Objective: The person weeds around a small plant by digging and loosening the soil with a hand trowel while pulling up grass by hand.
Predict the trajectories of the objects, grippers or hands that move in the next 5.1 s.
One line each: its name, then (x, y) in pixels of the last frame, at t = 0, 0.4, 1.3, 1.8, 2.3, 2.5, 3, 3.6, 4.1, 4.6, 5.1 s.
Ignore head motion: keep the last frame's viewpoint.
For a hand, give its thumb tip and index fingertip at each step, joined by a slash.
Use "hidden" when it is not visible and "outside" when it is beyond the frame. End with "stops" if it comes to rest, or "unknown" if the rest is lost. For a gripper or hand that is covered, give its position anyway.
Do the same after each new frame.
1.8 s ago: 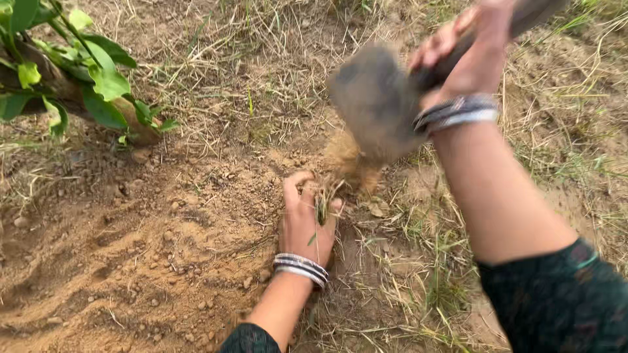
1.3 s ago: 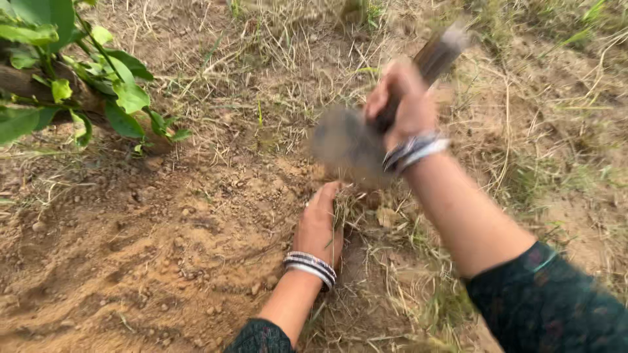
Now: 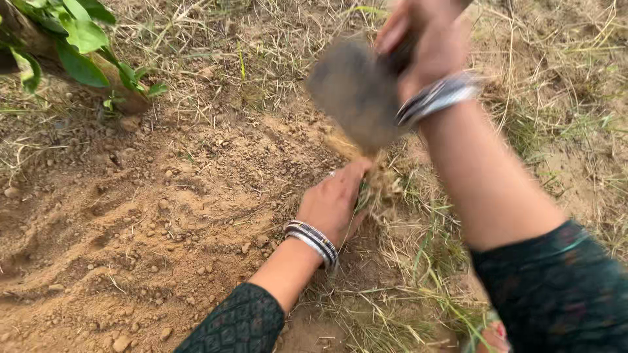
wooden-handled metal hand trowel: (383, 71) (369, 122) (437, 20) (359, 128) (331, 163) (373, 89) (353, 148) (359, 139) (365, 163) (374, 128) (483, 26)
bunch of grass and weeds: (370, 191) (348, 204) (351, 208) (324, 202) (317, 245) (344, 240) (373, 256) (370, 248) (353, 250) (318, 221) (405, 214)
left hand: (364, 207)/(366, 167) (340, 213)/(352, 175) (341, 213)/(351, 183) (333, 208)/(323, 175) (295, 236)/(308, 211) (326, 230)/(343, 209) (359, 238)/(380, 235) (357, 230)/(380, 222) (344, 225)/(363, 207) (318, 222)/(316, 202) (386, 211)/(406, 196)
right hand: outside/(408, 17) (382, 54)/(383, 65) outside (374, 67)/(374, 78) (335, 97)/(341, 108) outside/(396, 25) (362, 70)/(367, 88) (441, 24)/(380, 77) (448, 46)/(390, 97) (494, 12)/(417, 64) outside

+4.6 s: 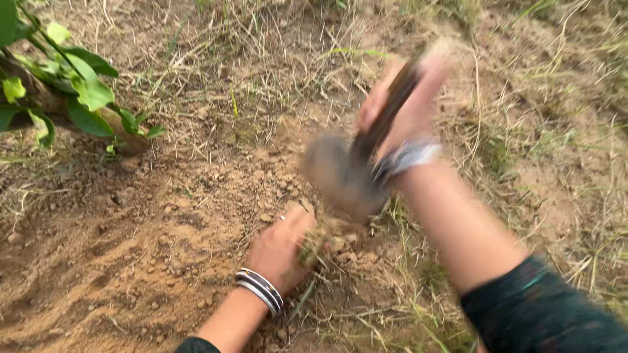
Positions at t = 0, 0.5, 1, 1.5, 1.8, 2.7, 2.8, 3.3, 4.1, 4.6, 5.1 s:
wooden-handled metal hand trowel: (360, 155) (447, 63) (458, 58) (399, 110) (432, 104) (402, 147) (420, 102) (403, 128) (439, 93) (418, 134) (381, 157)
bunch of grass and weeds: (314, 245) (396, 232) (397, 191) (402, 214) (408, 222) (367, 218) (347, 214) (377, 250) (384, 236) (350, 210) (309, 276)
left hand: (315, 246)/(312, 226) (378, 231)/(395, 215) (375, 187)/(387, 174) (380, 205)/(404, 190) (387, 212)/(399, 204) (349, 210)/(360, 192) (332, 205)/(347, 189) (364, 231)/(387, 209) (367, 222)/(373, 219) (327, 203)/(336, 196) (293, 256)/(307, 248)
right hand: (453, 55)/(393, 98) outside/(514, 18) outside/(542, 0) (499, 10)/(433, 49) (554, 23)/(473, 67) (511, 43)/(444, 82) (565, 8)/(473, 44) (519, 29)/(446, 65) (600, 13)/(505, 44) (545, 45)/(462, 80) (470, 50)/(409, 90)

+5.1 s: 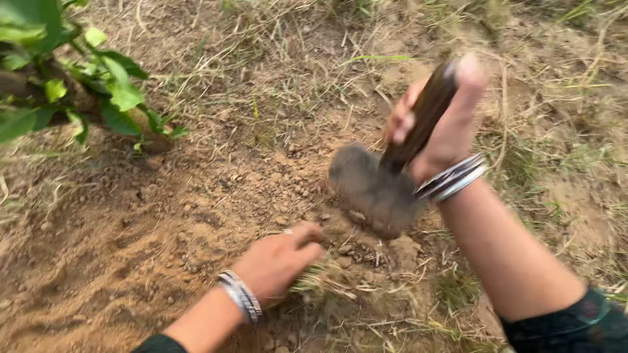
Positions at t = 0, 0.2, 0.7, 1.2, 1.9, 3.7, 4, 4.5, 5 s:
wooden-handled metal hand trowel: (391, 167) (363, 122) (344, 188) (347, 166) (353, 170) (375, 113) (326, 229) (298, 234) (347, 144)
bunch of grass and weeds: (314, 279) (329, 296) (298, 221) (297, 218) (294, 233) (302, 297) (302, 352) (316, 342) (312, 352)
left hand: (300, 259)/(314, 252) (320, 281)/(329, 274) (281, 212)/(290, 203) (286, 203)/(291, 198) (289, 237)/(292, 214) (286, 275)/(297, 267) (292, 325)/(297, 320) (303, 322)/(311, 314) (302, 331)/(305, 323)
right hand: (485, 65)/(422, 101) (484, 23)/(404, 66) (378, 96)/(351, 132) (371, 93)/(348, 123) (391, 71)/(376, 110) (444, 50)/(409, 83) (386, 133)/(359, 162) (370, 129)/(338, 153) (429, 84)/(384, 110)

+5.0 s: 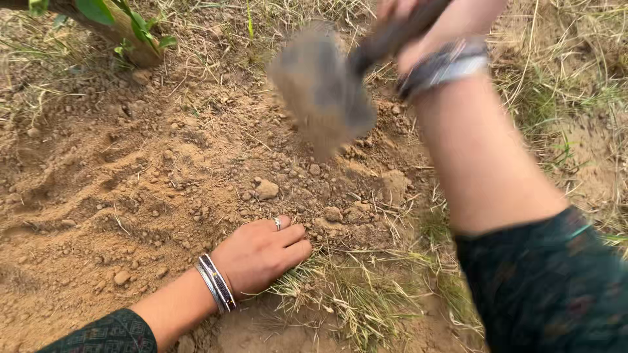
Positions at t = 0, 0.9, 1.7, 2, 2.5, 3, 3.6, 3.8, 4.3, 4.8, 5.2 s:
wooden-handled metal hand trowel: (356, 64) (302, 174) (351, 47) (306, 173) (332, 132) (342, 129) (341, 131) stops
bunch of grass and weeds: (299, 276) (313, 278) (326, 261) (318, 275) (319, 229) (230, 167) (325, 246) (298, 208) (239, 140) (340, 161) (292, 160)
left hand: (292, 256)/(295, 249) (305, 258)/(318, 246) (321, 236)/(334, 225) (307, 261)/(318, 249) (305, 212)/(315, 203) (208, 156)/(220, 151) (311, 225)/(310, 218) (293, 200)/(300, 184) (231, 156)/(212, 144) (359, 187)/(309, 148) (261, 144)/(270, 131)
right hand: outside/(405, 18) (365, 71)/(336, 104) outside (353, 72)/(330, 102) outside/(355, 32) (364, 9)/(349, 49) (371, 6)/(351, 47) (373, 10)/(353, 48) stops

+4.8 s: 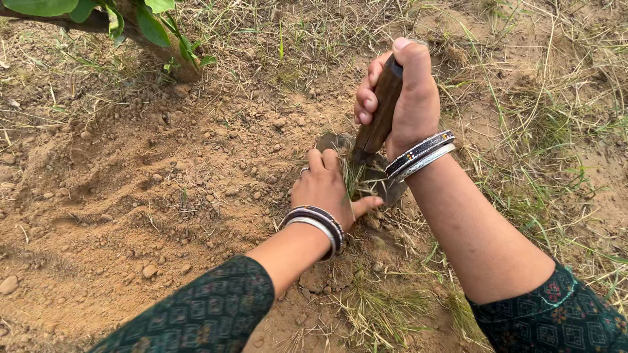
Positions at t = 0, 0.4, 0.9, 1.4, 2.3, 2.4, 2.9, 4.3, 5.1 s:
wooden-handled metal hand trowel: (364, 150) (364, 152) (360, 150) (362, 148) (338, 187) (335, 189) (357, 139) (380, 116) (368, 147)
bunch of grass and weeds: (357, 178) (310, 177) (345, 268) (353, 293) (365, 324) (369, 322) (313, 190) (334, 255) (307, 189)
left hand: (375, 204)/(327, 165) (281, 160)/(290, 148) (322, 251)/(342, 243) (340, 274)/(362, 272) (359, 302)/(366, 299) (362, 302)/(364, 298) (291, 190)/(300, 187) (322, 237)/(333, 229) (290, 182)/(302, 168)
right hand: (401, 42)/(380, 77) (398, 44)/(378, 79) (397, 43)/(376, 77) (402, 42)/(378, 79) (324, 75)/(321, 103) (308, 82)/(305, 115) (389, 15)/(359, 59) outside/(434, 44) (434, 48)/(407, 80)

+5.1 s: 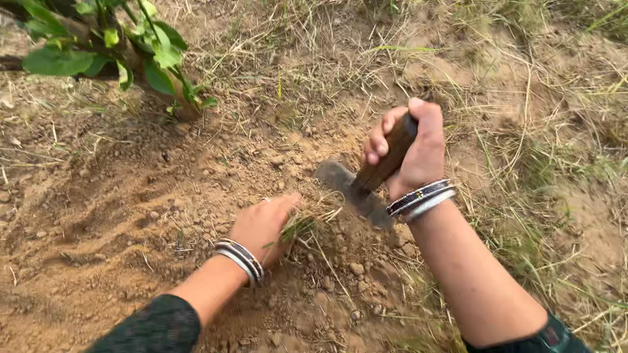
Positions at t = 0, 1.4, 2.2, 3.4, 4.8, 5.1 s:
wooden-handled metal hand trowel: (362, 186) (329, 197) (388, 105) (352, 178) (402, 127) (382, 202)
bunch of grass and weeds: (304, 223) (286, 309) (274, 246) (268, 212) (326, 227) (331, 230)
left hand: (288, 216)/(300, 203) (267, 286)/(286, 275) (258, 233)/(261, 225) (238, 209)/(245, 191) (309, 220)/(317, 207) (310, 216)/(324, 204)
right hand: (421, 104)/(397, 129) (376, 83)/(354, 119) (560, 11)/(477, 39) (413, 84)/(392, 115) (564, 23)/(499, 54) (452, 115)/(430, 136)

